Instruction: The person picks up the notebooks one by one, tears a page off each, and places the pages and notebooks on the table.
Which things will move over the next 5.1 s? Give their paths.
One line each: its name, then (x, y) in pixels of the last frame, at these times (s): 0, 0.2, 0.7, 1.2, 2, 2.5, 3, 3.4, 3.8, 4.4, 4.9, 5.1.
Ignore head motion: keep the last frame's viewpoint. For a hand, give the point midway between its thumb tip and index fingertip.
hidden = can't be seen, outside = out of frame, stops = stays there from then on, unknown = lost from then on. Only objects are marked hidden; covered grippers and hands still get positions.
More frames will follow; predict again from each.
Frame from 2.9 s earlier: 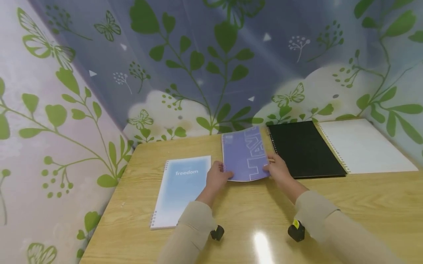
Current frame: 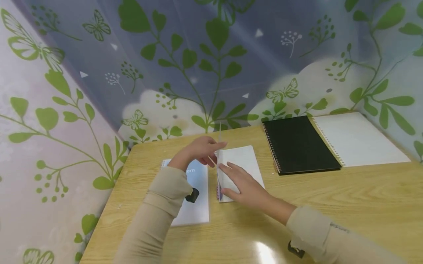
purple spiral notebook: (231, 170) (230, 171) (226, 170) (221, 172) (218, 175) (218, 176) (217, 177) (217, 177) hidden hidden hidden hidden
left hand: (223, 146) (218, 151) (206, 156) (197, 158) (184, 173) (183, 177) (196, 169) (212, 164) unknown
right hand: (221, 175) (217, 180) (210, 187) (227, 175) (251, 168) (251, 168) (250, 166) (249, 163) (250, 162) (251, 164) stops

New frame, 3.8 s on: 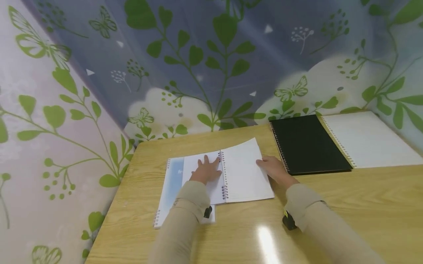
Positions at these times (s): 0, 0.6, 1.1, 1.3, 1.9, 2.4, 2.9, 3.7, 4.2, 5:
white notebook page: (247, 171) (247, 172) (246, 173) (246, 173) (246, 172) (246, 173) (247, 173) (246, 171) (247, 172) (275, 149)
right hand: (256, 162) (258, 164) (259, 166) (258, 166) (260, 173) (263, 174) (263, 173) (265, 171) (267, 169) (288, 150)

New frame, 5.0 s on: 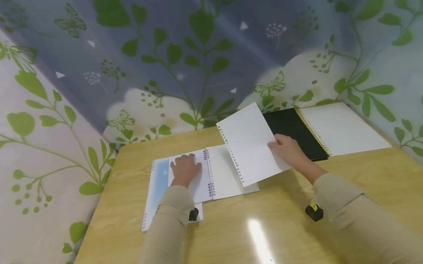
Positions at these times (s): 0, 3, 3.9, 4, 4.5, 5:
white notebook page: (254, 144) (384, 182) stops
left hand: (197, 159) (172, 168) (171, 170) (171, 170) (171, 168) (173, 156)
right hand: (269, 145) (335, 147) (244, 187) (244, 187) (244, 186) (244, 183)

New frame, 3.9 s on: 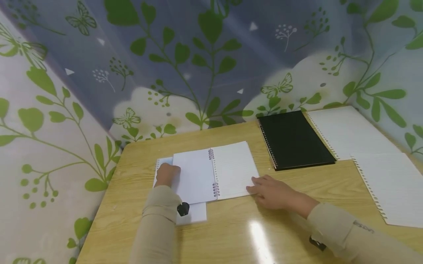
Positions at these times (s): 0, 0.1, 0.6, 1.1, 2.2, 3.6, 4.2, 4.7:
purple spiral notebook: (214, 174) (214, 174) (214, 174) (215, 173) (226, 171) (234, 170) (230, 171) (230, 171)
left hand: (176, 169) (176, 169) (175, 167) (178, 155) (207, 154) (228, 175) (224, 173) (244, 148)
right hand: (249, 189) (249, 189) (250, 187) (249, 184) (215, 155) (248, 167) (245, 167) unknown

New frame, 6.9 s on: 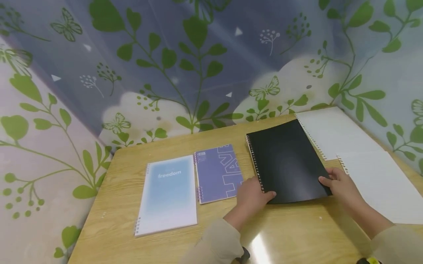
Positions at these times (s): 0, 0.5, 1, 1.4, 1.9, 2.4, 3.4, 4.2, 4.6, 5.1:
black spiral notebook: (288, 163) (286, 180) (287, 182) (287, 182) (289, 179) (272, 180) (263, 182) (254, 188) stops
white lined notebook page: hidden hidden hidden hidden (286, 177) (286, 177) (286, 177) (286, 177) (286, 177) (281, 187)
left hand: (264, 186) (267, 196) (267, 203) (269, 200) (250, 171) (232, 141) (229, 144) (202, 161) (200, 176) (201, 180)

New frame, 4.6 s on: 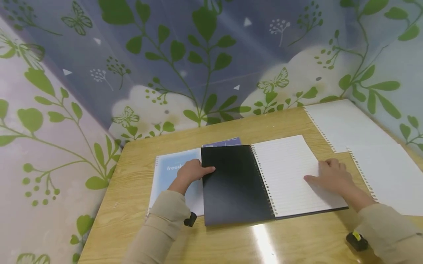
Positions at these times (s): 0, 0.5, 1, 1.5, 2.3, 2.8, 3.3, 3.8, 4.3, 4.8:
right hand: (306, 168) (307, 166) (309, 161) (308, 158) (304, 152) (306, 156) (308, 156) (308, 153) (322, 179) (326, 185)

